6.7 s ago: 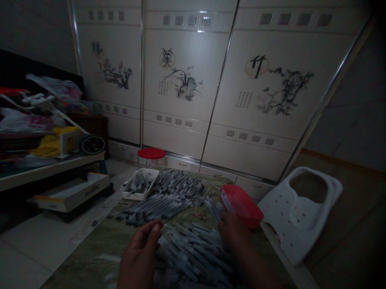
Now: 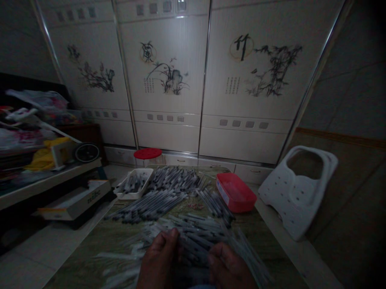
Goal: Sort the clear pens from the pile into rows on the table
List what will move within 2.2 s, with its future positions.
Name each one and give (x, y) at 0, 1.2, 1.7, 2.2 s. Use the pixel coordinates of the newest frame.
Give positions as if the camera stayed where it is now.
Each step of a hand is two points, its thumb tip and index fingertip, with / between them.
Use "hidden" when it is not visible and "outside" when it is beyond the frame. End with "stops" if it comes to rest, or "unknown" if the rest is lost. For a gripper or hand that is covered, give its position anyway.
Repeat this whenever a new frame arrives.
clear pen with black tip: (195, 247) (201, 245) (222, 234) (210, 209)
left hand: (176, 230)/(177, 245) (191, 244)/(189, 232) (158, 227)/(158, 225) (139, 222)/(141, 222)

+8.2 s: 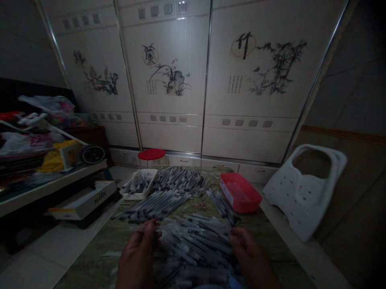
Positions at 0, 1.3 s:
right hand: (231, 235)/(230, 239) (229, 228)/(225, 221)

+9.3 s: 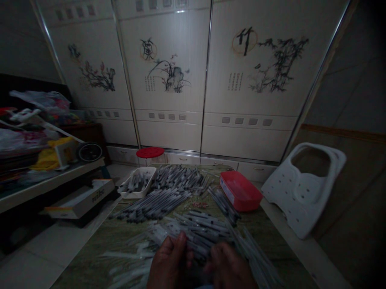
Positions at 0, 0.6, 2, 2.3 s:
clear pen with black tip: (199, 250) (198, 246) (194, 230) (207, 223)
left hand: (185, 233)/(184, 249) (182, 231)/(182, 243) (169, 230)/(171, 227) (151, 228)/(155, 227)

